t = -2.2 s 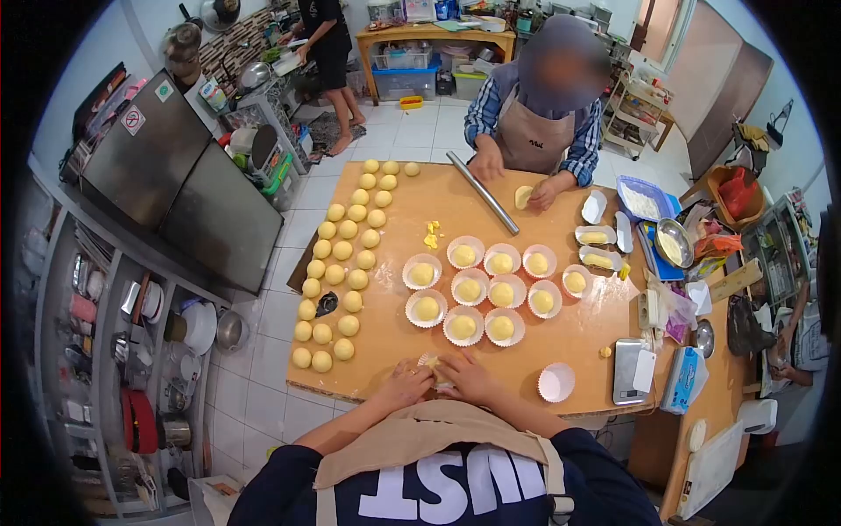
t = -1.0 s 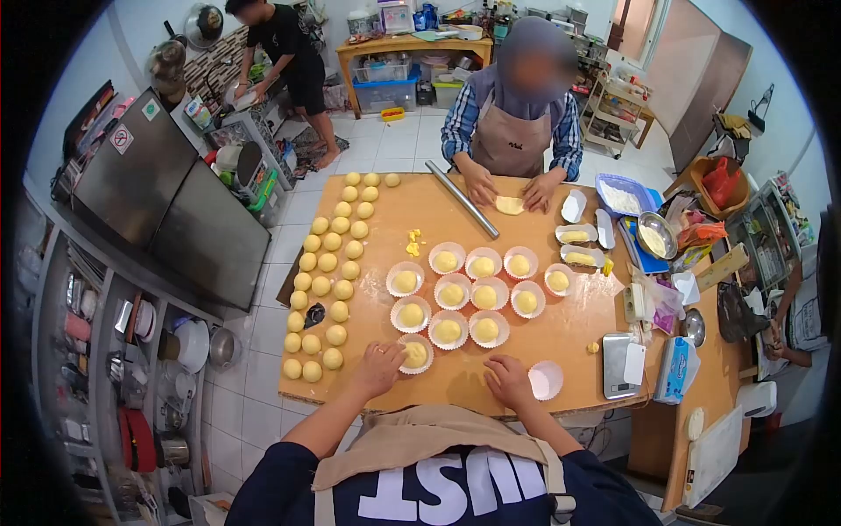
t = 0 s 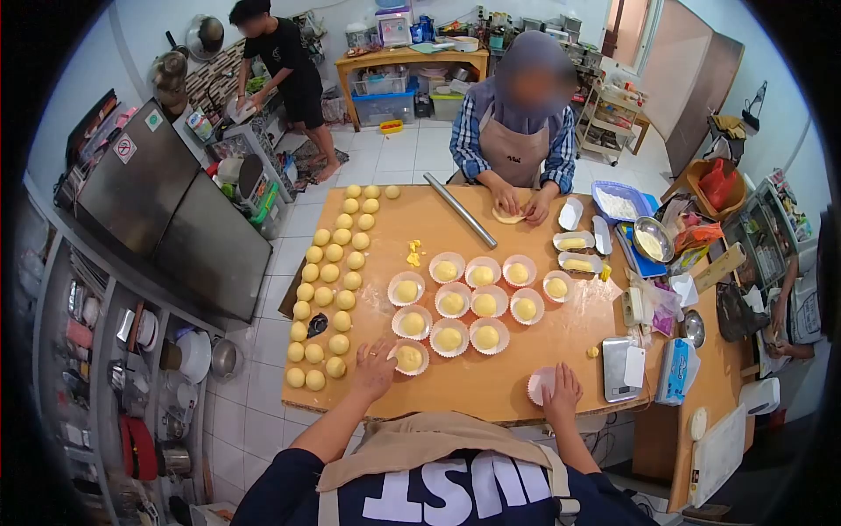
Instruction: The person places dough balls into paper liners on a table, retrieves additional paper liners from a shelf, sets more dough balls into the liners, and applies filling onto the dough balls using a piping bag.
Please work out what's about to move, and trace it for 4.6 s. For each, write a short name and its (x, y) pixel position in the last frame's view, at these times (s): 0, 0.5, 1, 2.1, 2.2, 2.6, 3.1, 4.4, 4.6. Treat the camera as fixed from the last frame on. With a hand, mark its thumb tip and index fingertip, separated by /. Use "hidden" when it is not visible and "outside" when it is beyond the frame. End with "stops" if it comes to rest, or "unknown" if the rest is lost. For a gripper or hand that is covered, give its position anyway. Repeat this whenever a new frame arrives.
white paper liner: hidden hidden hidden (545, 387) (548, 387) (556, 376) (465, 388) (457, 387) (457, 387)
left hand: (389, 368)/(391, 366) (404, 395)/(406, 362) (363, 395)/(350, 370) (347, 402)/(336, 379) stops
right hand: (544, 389)/(560, 366) (545, 391)/(557, 369) (550, 380)/(554, 367) (554, 381)/(557, 373) (559, 375)/(561, 369) (574, 367)/(576, 366) (488, 373)/(487, 373) (485, 405)/(491, 397) (471, 414)/(476, 406)

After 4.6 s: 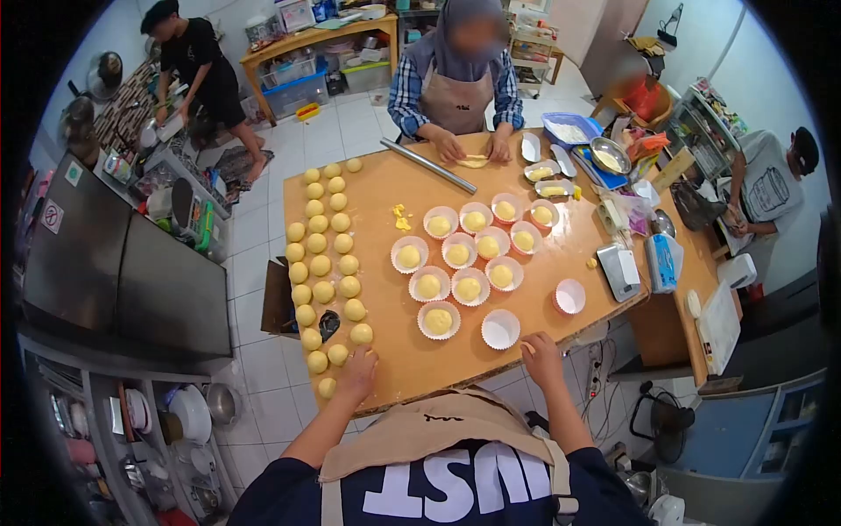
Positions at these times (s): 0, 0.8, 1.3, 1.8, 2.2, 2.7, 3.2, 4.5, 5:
yellow dough ball: (365, 355) (437, 349) (501, 331) (505, 331) (502, 331) (500, 328) (494, 323) stops
left hand: (375, 370)/(375, 359) (446, 361)/(445, 345) (507, 341)/(514, 319) (512, 322)/(500, 319) (504, 307)/(503, 330) (503, 306)/(502, 325) (495, 357)/(495, 331) (496, 361)/(489, 324) (494, 362)/(495, 330)
right hand: (524, 349)/(525, 340) (513, 327)/(515, 297) (568, 328)/(575, 298) (582, 303)/(591, 276) (586, 299)/(594, 274) (565, 318)/(562, 312) (511, 347)/(497, 331) (508, 345)/(497, 320) (510, 351)/(498, 332)

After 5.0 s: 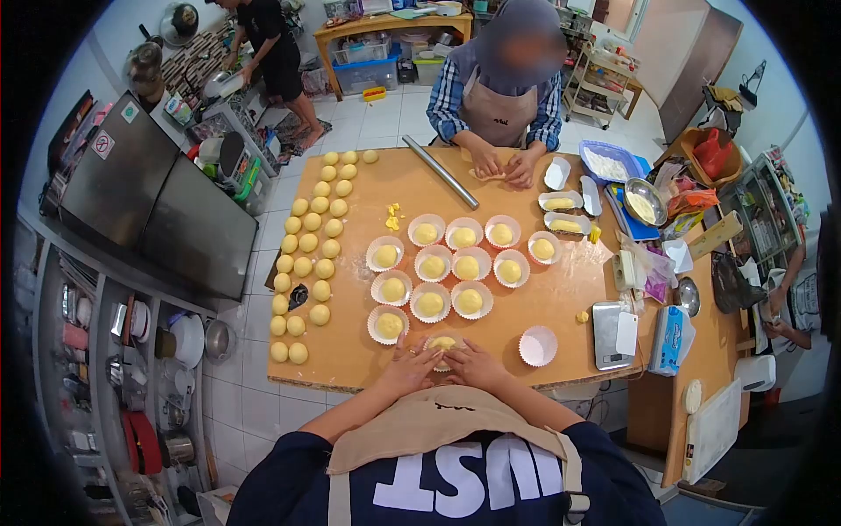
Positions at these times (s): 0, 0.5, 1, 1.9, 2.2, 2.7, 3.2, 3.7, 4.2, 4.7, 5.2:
white paper liner: (443, 351) (442, 352) (441, 352) (447, 356) (446, 355) (442, 352) (442, 353) (443, 348) (446, 349) (444, 347) (471, 345)
yellow dough ball: (443, 346) (441, 345) (441, 345) (447, 352) (446, 351) (442, 349) (442, 352) (444, 346) (446, 343) (445, 344) (474, 344)
left hand: (430, 384)/(440, 353) (429, 385)/(438, 349) (432, 385)/(440, 345) (432, 386)/(440, 357) (434, 386)/(442, 363) (434, 386)/(438, 360) (430, 387)/(433, 355) (441, 382)/(453, 345) (433, 385)/(444, 347) (430, 385)/(437, 346) (407, 383)/(394, 343)
right hand: (448, 380)/(445, 357) (447, 378)/(443, 348) (446, 376)/(444, 344) (455, 382)/(449, 361) (457, 385)/(448, 367) (458, 382)/(447, 358) (457, 373)/(447, 351) (481, 364)/(481, 342) (459, 371)/(452, 347) (467, 366)/(461, 351) (498, 357)/(495, 352)

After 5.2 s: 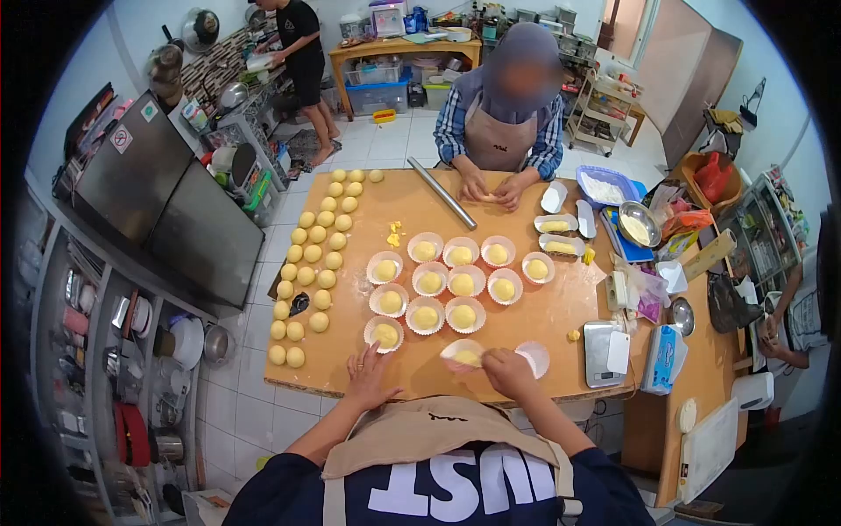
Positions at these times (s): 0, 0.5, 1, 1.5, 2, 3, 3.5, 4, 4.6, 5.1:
white paper liner: (463, 356) (511, 329) stops
yellow dough ball: (465, 356) (510, 329) stops
left hand: (399, 392)/(388, 352) (393, 395)/(384, 364) (380, 398)/(371, 370) (339, 369)/(327, 341) (299, 377)/(292, 351) (306, 396)/(304, 380) (305, 419)/(303, 412) (287, 405)/(284, 397) (280, 422)/(277, 414) (282, 425)/(278, 417)
right hand: (488, 368)/(485, 363) (505, 350)/(504, 344) (516, 365)/(526, 344) (518, 372)/(542, 351) (526, 365)/(537, 352) (486, 382)/(488, 375) (476, 378)/(478, 376) stops

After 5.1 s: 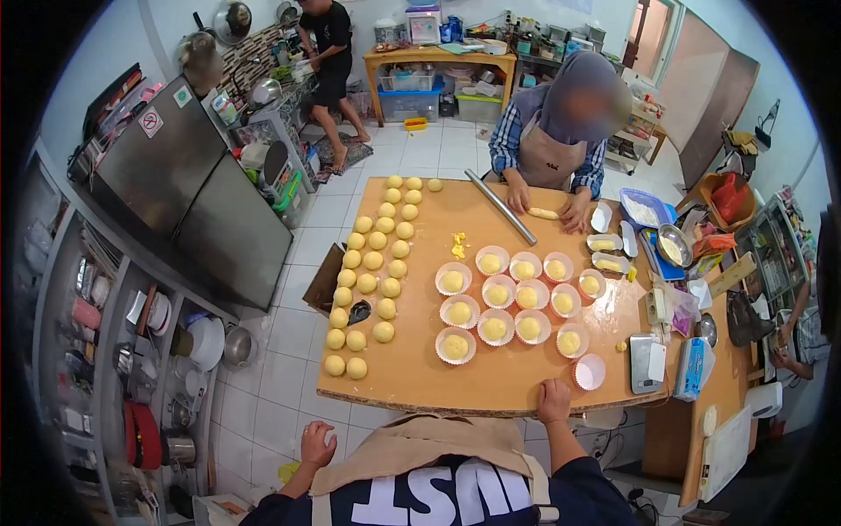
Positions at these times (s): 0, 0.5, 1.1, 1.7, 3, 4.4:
left hand: (334, 439)/(331, 430) (335, 434)/(331, 426) (332, 439)/(328, 430) (334, 436)/(330, 427) (333, 437)/(329, 427) (365, 387)/(363, 362)

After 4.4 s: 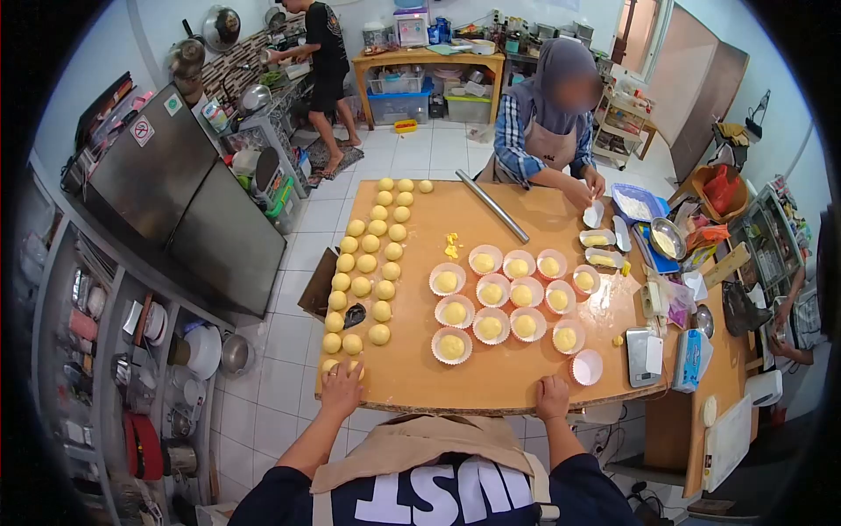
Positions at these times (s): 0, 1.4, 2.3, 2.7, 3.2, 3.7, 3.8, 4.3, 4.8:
white paper liner: hidden hidden (592, 365) (581, 359) (496, 379) (496, 377) (494, 377) (499, 385) (498, 386)
yellow dough ball: (353, 371) (354, 371) (354, 371) (354, 372) (362, 372) (365, 373) (372, 372) (475, 378) (494, 384)
left hand: (363, 390)/(359, 365) (360, 384)/(361, 367) (360, 386)/(362, 369) (357, 381)/(361, 368) (370, 384)/(367, 365) (375, 384)/(371, 366) (380, 383)/(378, 365) (477, 391)/(486, 369) (493, 398)/(509, 376)
right hand: (540, 384)/(542, 383) (585, 366)/(595, 352) (603, 351)/(605, 351) (595, 347)/(601, 340) (509, 374)/(519, 356) (492, 392)/(498, 368) (493, 389)/(499, 366) (522, 384)/(542, 359) (542, 409)/(558, 391)

